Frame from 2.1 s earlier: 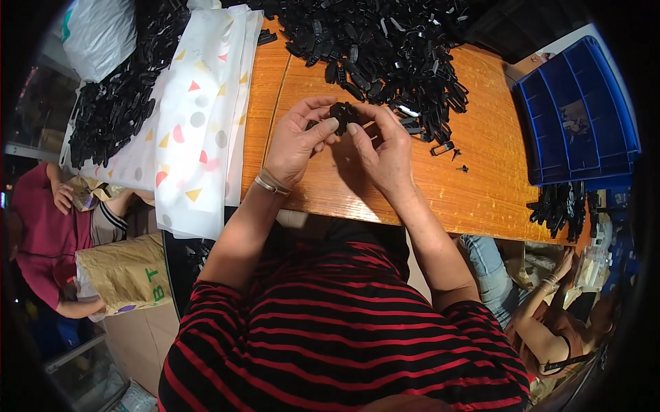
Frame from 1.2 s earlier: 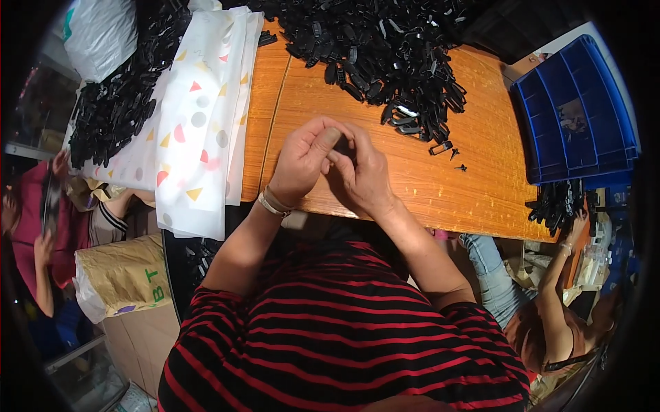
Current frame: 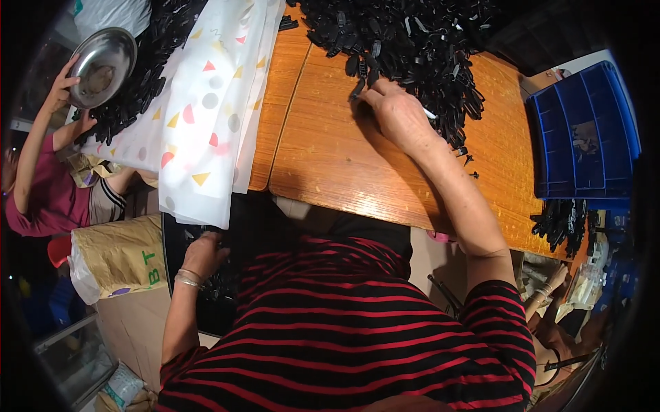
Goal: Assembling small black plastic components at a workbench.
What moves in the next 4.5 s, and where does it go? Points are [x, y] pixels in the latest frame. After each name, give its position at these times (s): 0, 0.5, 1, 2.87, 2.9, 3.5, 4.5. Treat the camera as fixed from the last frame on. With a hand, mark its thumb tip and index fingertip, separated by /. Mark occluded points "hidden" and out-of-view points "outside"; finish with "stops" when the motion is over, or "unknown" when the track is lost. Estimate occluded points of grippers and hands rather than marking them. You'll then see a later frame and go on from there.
black plastic cover: hidden hidden [357, 109] [367, 111] [367, 111] [361, 129] hidden
black plastic frame: hidden [350, 120] [376, 121] [376, 120] [376, 120] [363, 136] hidden
black plastic cover: [358, 89] [354, 87] [354, 87] [354, 87] [354, 87] [354, 87] [349, 74]
left hand: [225, 249]/[217, 239] [327, 123]/[332, 112] [366, 119]/[355, 103] [362, 119]/[365, 106] [362, 118]/[365, 106] [358, 122]/[370, 120] [342, 70]/[334, 67]
right hand: [378, 107]/[369, 94] [357, 124]/[357, 111] [385, 127]/[390, 114] [377, 126]/[382, 113] [376, 126]/[381, 113] [350, 144]/[369, 119] [351, 116]/[351, 108]

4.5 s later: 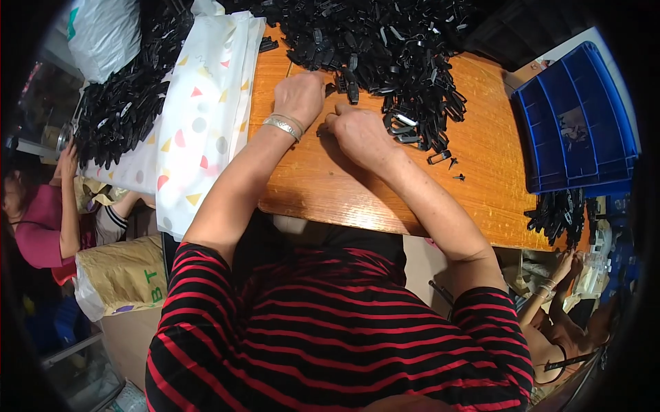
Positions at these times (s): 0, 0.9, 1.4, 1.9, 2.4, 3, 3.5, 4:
black plastic cover: [329, 90] [335, 105] [330, 115] [329, 140] hidden hidden hidden hidden
black plastic frame: hidden [352, 106] [341, 125] [331, 145] hidden hidden hidden hidden
black plastic cover: hidden hidden hidden hidden [341, 88] [334, 98] [336, 118] [344, 120]
black plastic frame: hidden hidden hidden hidden [353, 148] [367, 140] [363, 119] [354, 128]
left hand: [322, 86]/[314, 84] [334, 110]/[335, 100] [334, 121]/[337, 108] [328, 121]/[338, 136] [333, 88]/[344, 80] [339, 103]/[339, 93] [333, 120]/[337, 109] [337, 131]/[341, 114]
right hand: [333, 131]/[332, 123] [353, 115]/[356, 106] [336, 132]/[345, 118] [321, 153]/[331, 134] [369, 146]/[360, 138] [367, 149]/[368, 135] [362, 129]/[366, 121] [352, 134]/[356, 122]

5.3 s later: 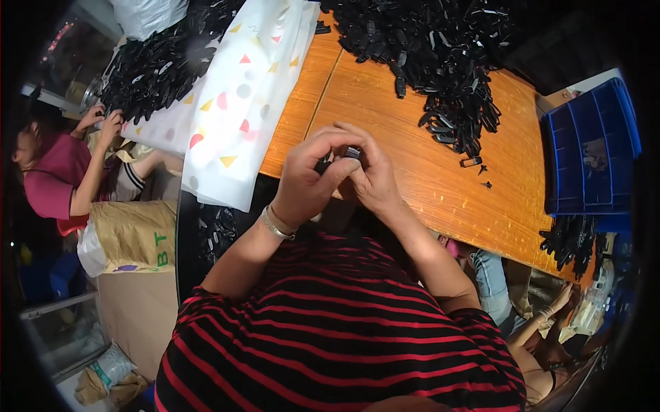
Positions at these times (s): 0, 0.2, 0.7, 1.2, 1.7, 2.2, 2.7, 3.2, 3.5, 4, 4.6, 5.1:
black plastic cover: [400, 88] [400, 88] [400, 88] [402, 90] [392, 104] [397, 113] [397, 112] [399, 114] [399, 118] [386, 145] hidden hidden
black plastic frame: hidden hidden hidden [421, 132] [415, 138] [423, 136] [405, 121] [406, 123] [405, 126] [386, 150] hidden hidden
black plastic cover: hidden hidden hidden hidden hidden hidden hidden hidden hidden hidden [392, 72] [383, 87]
left hand: [348, 157]/[355, 139] [351, 161]/[356, 149] [235, 239]/[229, 220] [388, 92]/[394, 85] [386, 105]/[381, 95] [396, 117]/[396, 106] [396, 118]/[399, 109] [393, 120]/[399, 107] [397, 128]/[404, 110] [387, 123]/[391, 141] [390, 75]/[394, 67] [382, 90]/[380, 79]
right hand: [338, 156]/[337, 125] [337, 164]/[338, 134] [445, 148]/[448, 139] [439, 150]/[433, 140] [414, 144]/[428, 140] [432, 136]/[437, 127] [405, 130]/[411, 109] [406, 133]/[414, 112] [403, 136]/[409, 116] [370, 150]/[387, 127] [407, 127]/[408, 113] [412, 118]/[416, 115]

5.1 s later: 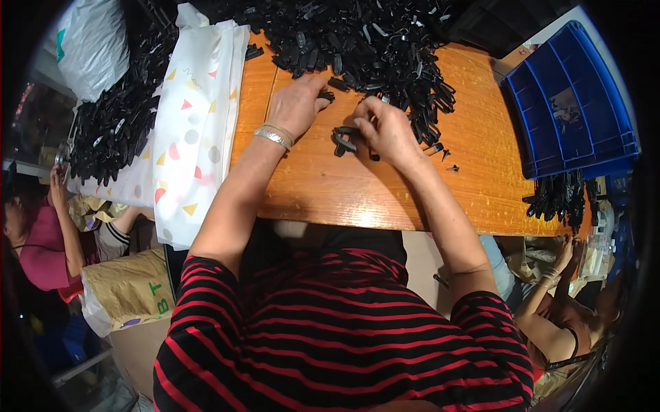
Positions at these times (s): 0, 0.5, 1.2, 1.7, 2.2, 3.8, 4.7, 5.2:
black plastic cover: [326, 97] [317, 121] [318, 111] [316, 113] [321, 115] hidden hidden hidden
black plastic frame: [351, 131] [350, 134] [335, 110] [334, 113] [329, 121] hidden hidden hidden
black plastic cover: hidden hidden hidden hidden hidden [339, 89] [328, 101] [325, 101]
black plastic frame: hidden hidden hidden hidden hidden [358, 128] [337, 107] [338, 107]
left hand: [325, 100]/[321, 89] [316, 128]/[318, 114] [321, 118]/[320, 104] [316, 120]/[314, 108] [321, 128]/[321, 110] [334, 91]/[335, 79] [324, 106]/[321, 97] [320, 108]/[320, 94]
right hand: [360, 122]/[364, 117] [357, 137]/[357, 124] [337, 117]/[341, 102] [332, 125]/[336, 114] [328, 132]/[332, 116] [351, 115]/[358, 107] [338, 113]/[342, 101] [341, 116]/[345, 103]

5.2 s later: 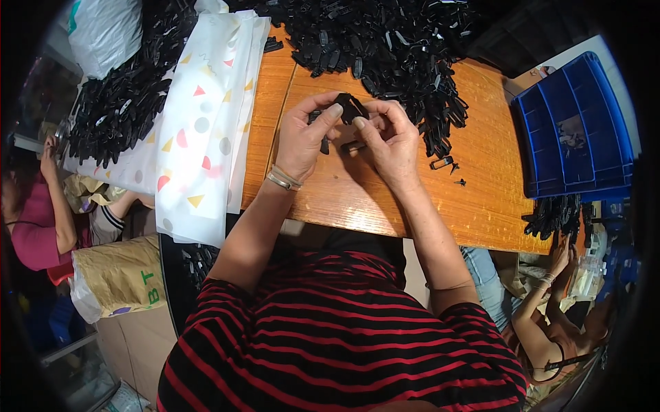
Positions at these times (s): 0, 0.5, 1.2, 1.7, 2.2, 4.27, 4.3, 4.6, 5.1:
black plastic cover: [344, 103] [342, 111] [273, 195] hidden hidden hidden hidden hidden hidden
black plastic frame: [356, 110] [350, 120] [273, 200] hidden hidden hidden hidden hidden hidden
black plastic frame: [354, 147] [354, 147] [354, 147] [345, 149] [364, 161] [350, 148] [351, 149] [351, 160] hidden
black plastic cover: hidden hidden hidden hidden hidden [342, 136] [342, 137] [349, 154] hidden
left hand: [339, 109]/[339, 95] [345, 122]/[345, 100] [267, 179]/[276, 185] [250, 265]/[244, 253] [364, 88]/[370, 65] [346, 139]/[352, 126] [344, 139]/[351, 128] [345, 138]/[358, 150] [299, 120]/[306, 110]
right hand: [358, 119]/[363, 107] [346, 131]/[357, 116] [285, 209]/[280, 188] [352, 152]/[345, 138] [358, 166]/[360, 156] [348, 155]/[357, 138] [346, 155]/[358, 137] [334, 165]/[348, 141] [402, 155]/[391, 138]

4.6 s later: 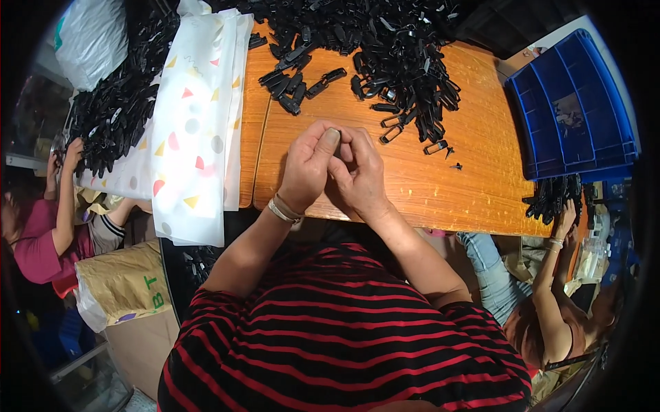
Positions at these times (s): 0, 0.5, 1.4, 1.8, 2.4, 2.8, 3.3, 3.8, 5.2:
black plastic cover: [289, 105] [290, 108] [323, 124] [325, 124] [318, 157] hidden hidden hidden hidden
black plastic frame: [391, 134] [385, 135] [344, 124] [334, 133] [320, 163] hidden hidden hidden hidden
black plastic frame: [392, 121] [392, 121] [392, 121] [392, 121] [392, 121] [385, 122] [362, 131] [344, 153] [332, 156]
black plastic cover: [299, 93] [299, 93] [299, 93] [299, 93] [299, 93] [299, 93] [299, 93] [300, 108] [330, 149]
left hand: [331, 129]/[347, 140] [286, 115]/[293, 104] [319, 125]/[321, 111] [322, 133]/[326, 118] [314, 138]/[327, 153] [217, 232]/[214, 235] [287, 139]/[283, 128] [293, 105]/[290, 100] [325, 134]/[335, 141]
right hand: [324, 157]/[336, 132] [394, 142]/[381, 126] [340, 139]/[345, 119] [335, 140]/[339, 125] [304, 173]/[317, 142] [382, 137]/[383, 120] [368, 137]/[368, 127] [352, 159]/[347, 147] [320, 156]/[334, 131]

